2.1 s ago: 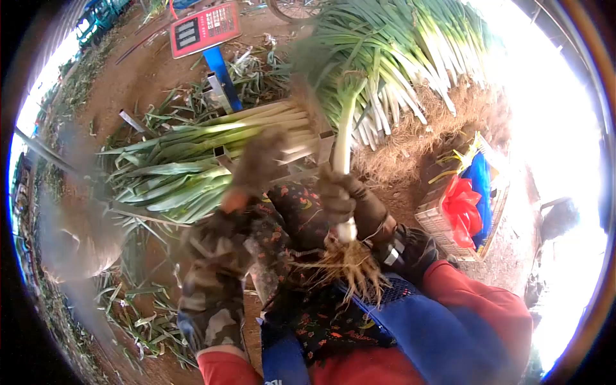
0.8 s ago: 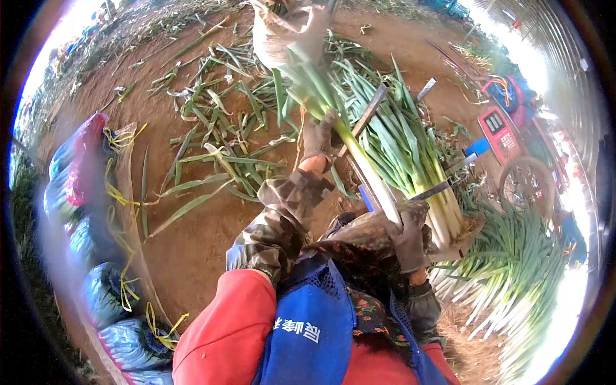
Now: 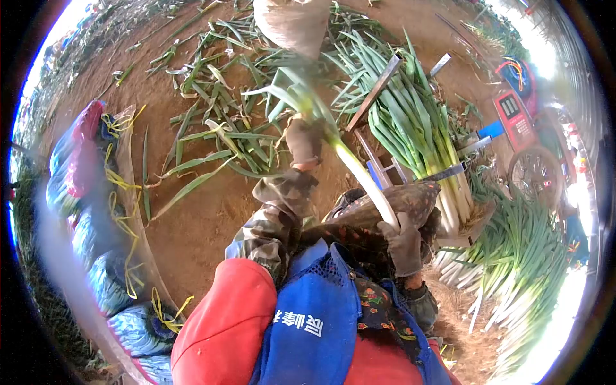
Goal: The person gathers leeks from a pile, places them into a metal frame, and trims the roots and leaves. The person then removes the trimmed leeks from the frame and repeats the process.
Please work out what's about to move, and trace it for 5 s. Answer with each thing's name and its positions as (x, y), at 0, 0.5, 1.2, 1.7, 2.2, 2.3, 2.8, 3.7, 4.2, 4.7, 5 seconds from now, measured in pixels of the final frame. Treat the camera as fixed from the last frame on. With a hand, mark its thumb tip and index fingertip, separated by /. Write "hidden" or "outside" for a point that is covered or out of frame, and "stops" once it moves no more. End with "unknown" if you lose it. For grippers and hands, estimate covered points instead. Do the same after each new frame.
single leek with roots: (339, 146) (330, 168) (417, 142) (464, 127) (456, 146) (456, 146) (456, 146) (456, 146) (456, 146) (456, 146) hidden
small bunch of leeks: hidden hidden hidden hidden hidden hidden hidden hidden (481, 262) (478, 261) (470, 273)
left hand: (322, 116)/(317, 113) (209, 99)/(225, 103) (393, 86)/(397, 87) (457, 106)/(454, 98) (462, 155)/(460, 150) (466, 155)/(465, 151) (440, 196)/(441, 194) (438, 231)/(449, 225) (444, 232)/(454, 226) (446, 231)/(448, 226) (461, 278)/(455, 279)
right hand: (382, 223)/(393, 224) (387, 233)/(394, 229) (458, 214)/(467, 209) (470, 190)/(474, 182) (443, 200)/(444, 198) (449, 193)/(452, 190) (476, 250)/(482, 247) (494, 273)/(493, 278) (472, 261)/(476, 269) (472, 261)/(467, 261) (461, 276)/(453, 273)

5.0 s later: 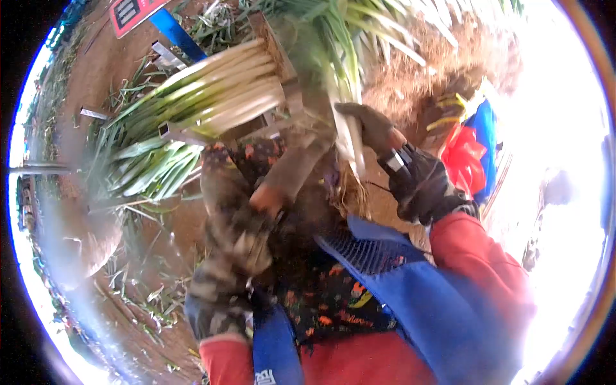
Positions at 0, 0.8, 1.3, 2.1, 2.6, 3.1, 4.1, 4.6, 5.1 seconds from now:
small bunch of leeks: (342, 87) (340, 108) (330, 114) (368, 52) outside (133, 94) (176, 94) (187, 89) (187, 89)
left hand: (329, 138)/(334, 135) (341, 155)/(341, 145) (348, 158)/(350, 162) (265, 173)/(284, 156) (155, 257)/(162, 246) (159, 235)/(165, 230) (167, 115)/(163, 103) (119, 132)/(116, 128) (145, 116)/(140, 102)
right hand: (340, 109)/(335, 115) (342, 123)/(339, 129) (336, 129)/(331, 126) (359, 52)/(329, 63) (83, 34)/(92, 39) (157, 94)/(135, 81) (223, 104)/(215, 82) stops

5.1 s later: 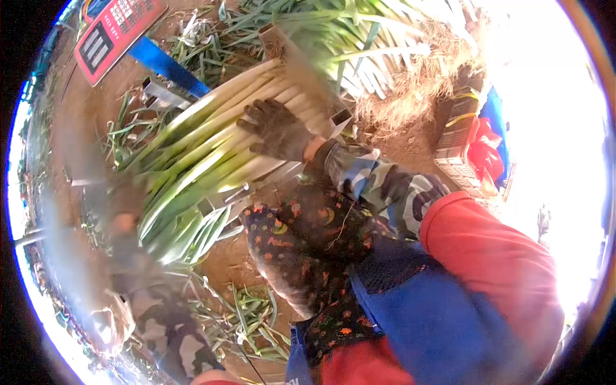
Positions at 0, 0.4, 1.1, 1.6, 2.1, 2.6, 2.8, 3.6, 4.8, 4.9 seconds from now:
pair of leeks: hidden hidden (368, 37) (367, 28) (364, 45) (402, 96) (414, 97) (375, 140) (177, 135) (176, 134)
left hand: (155, 175)/(142, 157) (224, 171)/(201, 150) (214, 172)/(196, 151) (214, 170)/(196, 152) (213, 171)/(195, 150) (193, 215)/(181, 199) (255, 235)/(247, 219) (361, 263)/(332, 244) (178, 189)/(151, 176) (167, 172)/(141, 160)
right hand: (252, 148)/(241, 121) (253, 148)/(243, 122) (374, 59)/(369, 49) (378, 29)/(380, 26) (385, 52)/(384, 47) (423, 125)/(414, 129) (433, 114)/(423, 123) (396, 172)/(375, 175) (198, 125)/(188, 101) (195, 126)/(184, 99)

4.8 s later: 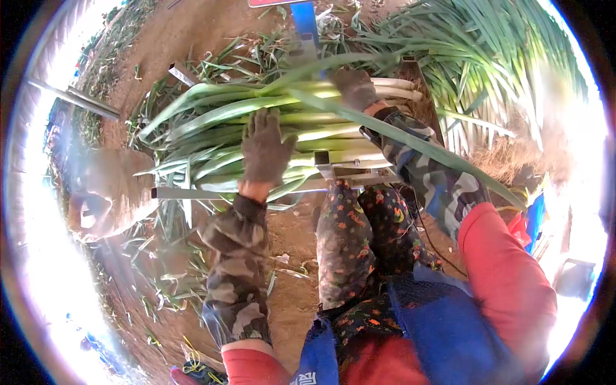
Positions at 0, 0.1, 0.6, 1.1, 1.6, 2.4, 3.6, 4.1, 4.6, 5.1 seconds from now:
long green leek leaf: (409, 141) (409, 141) (387, 144) (337, 18) outside hidden hidden hidden hidden hidden
single slender leek: hidden hidden hidden hidden hidden hidden (490, 110) (541, 128) (242, 124) (312, 148)
left hand: (291, 134)/(275, 109) (282, 116)/(265, 92) (278, 111)/(265, 90) (279, 111)/(258, 90) (278, 112)/(259, 94) (273, 113)/(260, 95) (305, 171)/(302, 149) (291, 261)/(283, 251) (291, 271)/(284, 259) (301, 178)/(290, 152)
right hand: (327, 98)/(328, 75) (326, 97)/(328, 71) (305, 104)/(300, 71) (287, 95)/(297, 90) outside (496, 160)/(495, 155) (513, 137)/(518, 136) (547, 200)/(548, 191) (335, 114)/(335, 101) (363, 160)/(363, 146)

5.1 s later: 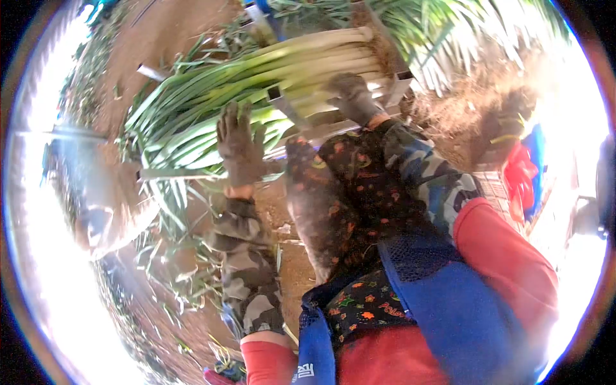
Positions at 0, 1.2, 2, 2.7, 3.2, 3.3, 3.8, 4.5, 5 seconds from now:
pair of leeks with roots: hidden hidden (479, 8) (459, 65) (436, 90) (438, 95) (412, 113) (463, 91) outside
left hand: (264, 125)/(247, 102) (280, 118)/(273, 101) (277, 123)/(258, 98) (253, 123)/(243, 101) (465, 173)/(442, 138) (470, 180)/(449, 144) (434, 165)/(428, 153) (419, 215)/(415, 170) (258, 157)/(245, 134)
right hand: (328, 101)/(324, 87) (353, 110)/(342, 92) (493, 35)/(498, 21) (463, 87)/(464, 89) (436, 112)/(427, 103) (447, 115)/(431, 118) (429, 143)/(418, 144) (475, 113)/(444, 98) (266, 31)/outside

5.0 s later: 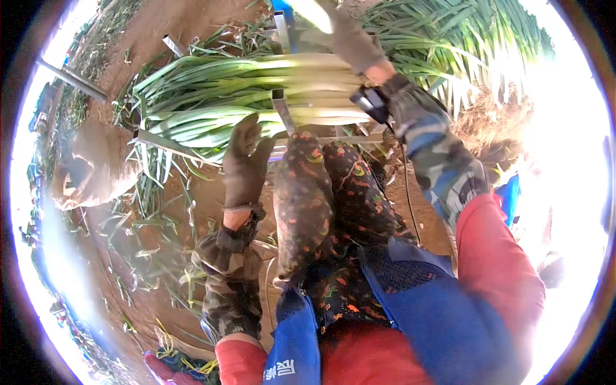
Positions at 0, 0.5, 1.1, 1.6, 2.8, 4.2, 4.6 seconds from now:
pair of leeks with roots: (308, 12) (276, 69) (291, 70) (286, 67) stops
handful of leeks: hidden hidden hidden hidden (433, 62) (448, 102) (475, 124)
left hand: (264, 139)/(259, 116) (257, 87)/(249, 60) (258, 85)/(261, 70) (257, 86)/(260, 70) (252, 88)/(253, 72) (263, 77)/(265, 70) (445, 193)/(430, 171)
right hand: (301, 38)/(312, 2) (308, 75)/(305, 52) (318, 81)/(322, 64) (434, 81)/(439, 79) (446, 65)/(446, 64) (439, 122)/(437, 125) (467, 128)/(453, 125)

